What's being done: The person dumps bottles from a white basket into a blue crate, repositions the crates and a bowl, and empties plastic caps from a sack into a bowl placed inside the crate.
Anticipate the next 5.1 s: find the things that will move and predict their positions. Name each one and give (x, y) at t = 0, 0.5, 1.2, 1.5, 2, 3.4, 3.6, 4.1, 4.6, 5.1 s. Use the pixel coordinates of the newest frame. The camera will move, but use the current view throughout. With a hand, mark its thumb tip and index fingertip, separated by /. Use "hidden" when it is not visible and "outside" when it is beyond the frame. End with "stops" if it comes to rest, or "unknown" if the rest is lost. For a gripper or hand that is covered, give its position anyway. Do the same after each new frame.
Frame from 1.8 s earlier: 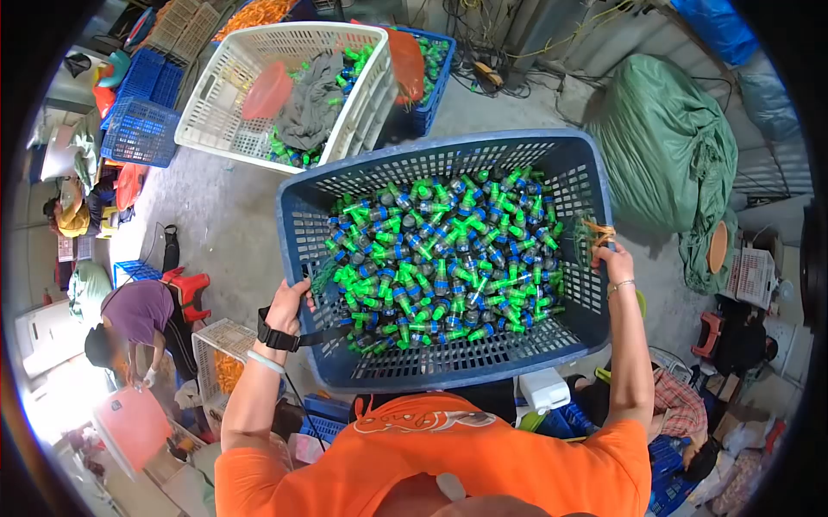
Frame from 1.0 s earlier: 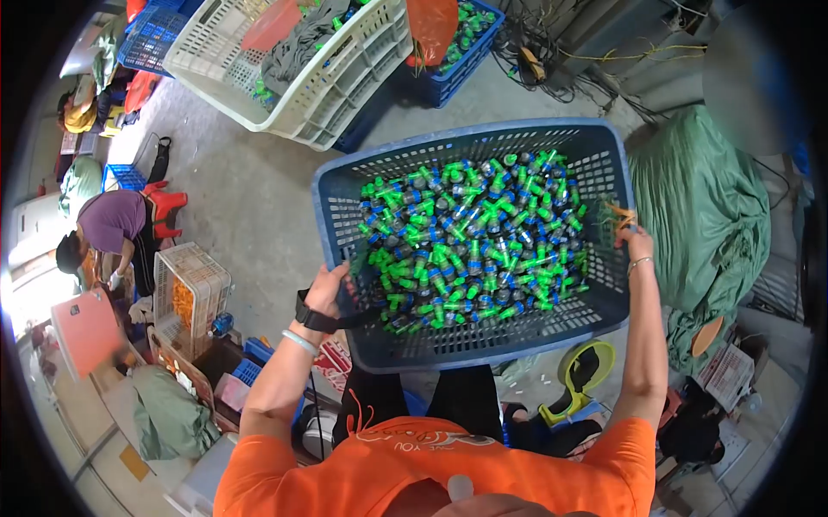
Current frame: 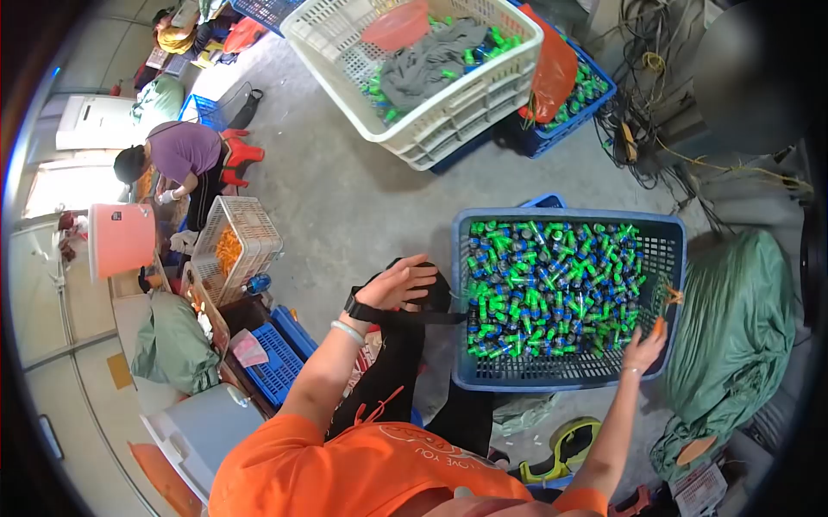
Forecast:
dark blue crate of bottles: (565, 297) (553, 287) (575, 320) (587, 337) (587, 337) (563, 294) (560, 299) (560, 287) (562, 291) (554, 289)
left hand: (408, 269)/(424, 256) (339, 235)/(368, 227) (387, 307)/(412, 299) (383, 329)/(406, 313) (407, 345)/(425, 338) (438, 420)/(439, 399) (449, 416)/(442, 400) (475, 396)/(466, 384) (495, 386)/(487, 378) (466, 372)/(446, 371)
right hand: (640, 327)/(662, 318) (502, 362)/(527, 350) (493, 376)/(508, 368) (520, 421)/(528, 409) (536, 456)/(545, 451) (652, 347)/(655, 337) (661, 329)/(667, 313) (661, 279)/(684, 258) (664, 272)/(671, 261) (663, 265)/(671, 261)

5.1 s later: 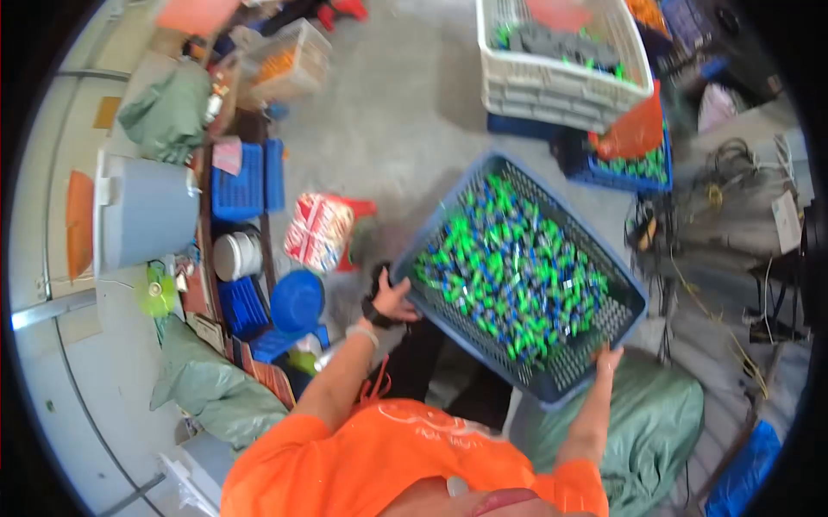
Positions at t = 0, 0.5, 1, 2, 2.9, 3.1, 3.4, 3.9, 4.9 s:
left hand: (407, 279)/(387, 272) (407, 285)/(396, 274) (413, 312)/(403, 304) (313, 306)/(332, 291) (116, 240)/(142, 210) (131, 189)/(160, 171) (164, 117)/(192, 107) outside outside/(364, 3)
right hand: (605, 341)/(612, 344) (603, 340)/(608, 339) (633, 320)/(635, 322) (621, 303)/(628, 304) (326, 334)/(323, 313) (183, 315)/(183, 277) (137, 254)/(159, 236) (69, 264)/(81, 248) (391, 278)/(402, 282)

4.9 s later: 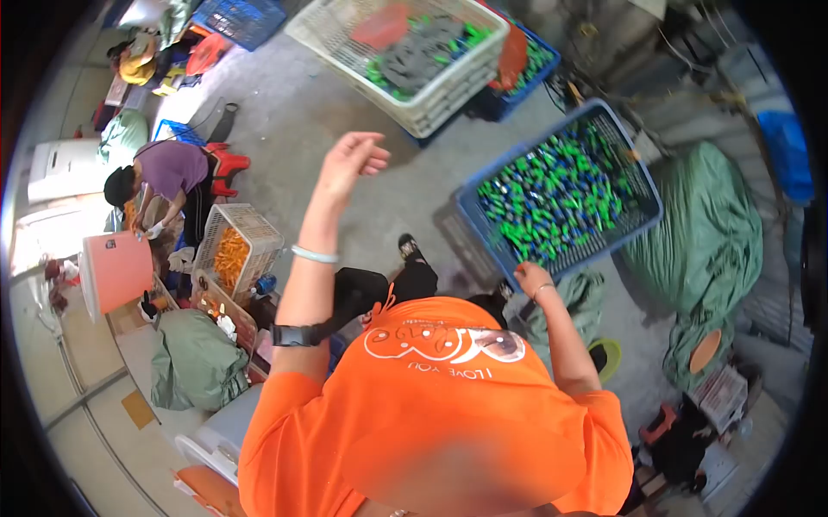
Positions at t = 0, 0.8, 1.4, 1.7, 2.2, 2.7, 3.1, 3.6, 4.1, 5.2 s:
grey cloth: (420, 54) (411, 37) outside outside outside (659, 70) (603, 123) (585, 80) stops
pink plastic bowl: (380, 26) (380, 26) (380, 26) (380, 26) (380, 26) (380, 26) (380, 26) (380, 26) (379, 26) (489, 7)
left hand: (370, 140)/(379, 138) (279, 74)/(286, 75) (274, 48)/(282, 49) (288, 31)/(299, 31) (303, 24)/(313, 26) (320, 17)/(327, 19) (331, 15)/(335, 19) (313, 16)/(318, 19) (314, 41)/(318, 44) (285, 42)/(283, 45)
right hand: (514, 274)/(519, 270) (401, 54)/(404, 43) outside unknown

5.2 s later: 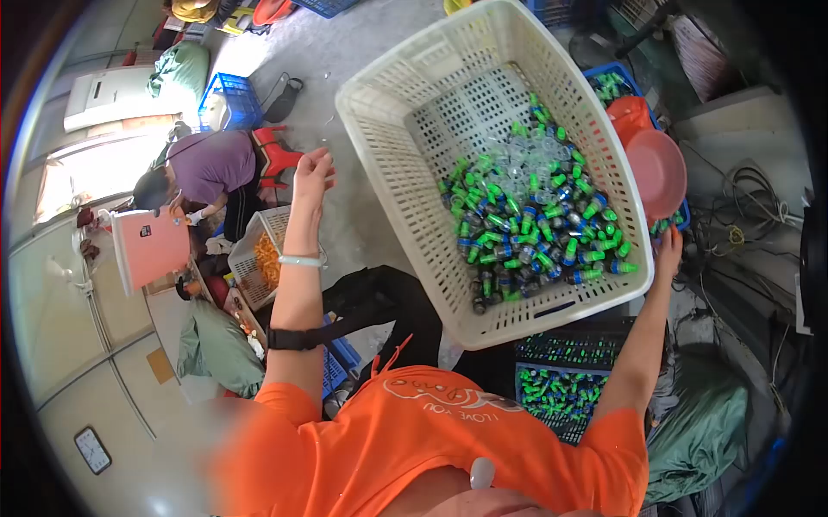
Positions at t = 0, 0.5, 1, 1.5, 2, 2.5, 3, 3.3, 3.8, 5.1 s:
white plastic basket: (494, 174) (492, 170) (501, 178) (518, 183) (533, 176) (549, 192) (554, 207) (540, 213) (548, 224) (560, 258)
left hand: (327, 157)/(328, 152) (337, 103)/(330, 94) (354, 90)/(358, 77) (373, 55)/(388, 37) (454, 23)/(480, 10) (469, 2)/outside (551, 60)/(587, 45) (618, 130)/(652, 101) (702, 283)/(732, 223) unknown
right hand: (667, 229)/(672, 222) (558, 304)/(564, 302) (562, 306)/(558, 306) (566, 327)/(555, 321) (572, 326)/(562, 314) (560, 339)/(554, 325) (568, 336)/(556, 327) (569, 332)/(557, 325) (563, 328)/(553, 325) (564, 337)/(556, 339)

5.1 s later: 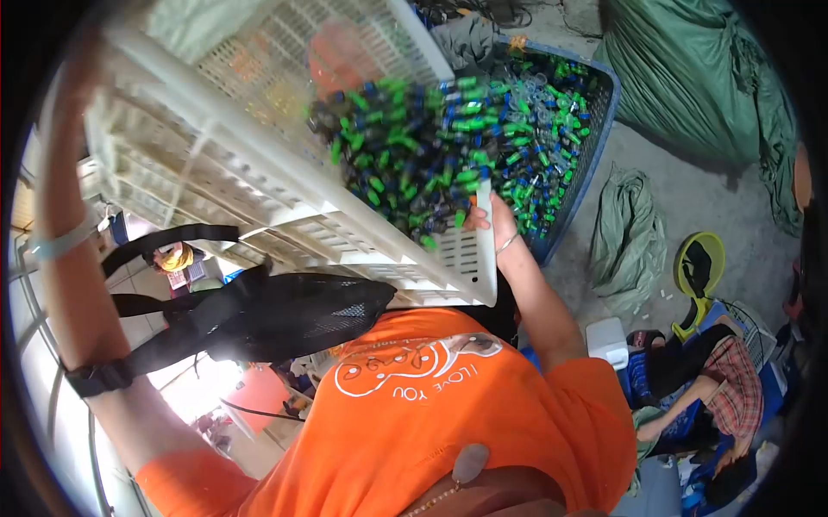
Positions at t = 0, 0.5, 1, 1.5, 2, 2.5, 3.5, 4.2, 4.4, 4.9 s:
white plastic basket: (291, 149) (294, 141) (279, 131) (267, 129) (240, 152) (241, 144) (238, 287) (257, 278) (267, 278) (294, 292)
right hand: (487, 191)/(477, 200) (469, 196)/(460, 204) (471, 183)/(458, 194) (479, 168)/(461, 177) (476, 177)/(449, 184) (497, 171)/(472, 181) (376, 208)/(369, 201) (274, 229)/(274, 218) (277, 240)/(276, 230) (290, 268)/(291, 257)

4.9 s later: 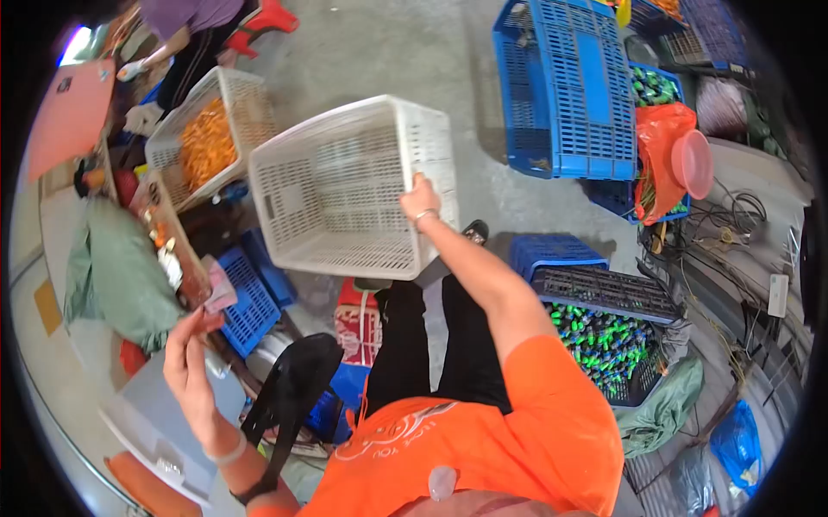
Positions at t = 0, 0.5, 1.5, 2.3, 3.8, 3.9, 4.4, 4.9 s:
pink plastic bowl: (692, 164) (692, 164) (692, 164) (692, 164) (692, 164) (692, 164) (692, 164) (689, 184)
bright blue plastic crate: (567, 88) (567, 88) (586, 103) (712, 473) (584, 144) (571, 130) (570, 119) (579, 109)
left hand: (194, 336)/(197, 310) (257, 284)/(260, 257) (330, 261)/(344, 228) (434, 229)/(425, 209) (539, 190)/(536, 152) (522, 162)/(518, 134) (557, 144)/(545, 120) (605, 136)/(588, 110)
right hand: (404, 196)/(415, 184) (492, 156)/(509, 135) (619, 143)/(621, 123) (722, 418)/(754, 382) (744, 273)/(751, 248) (744, 260)/(745, 241) (673, 208)/(669, 205) (676, 199)/(675, 202)

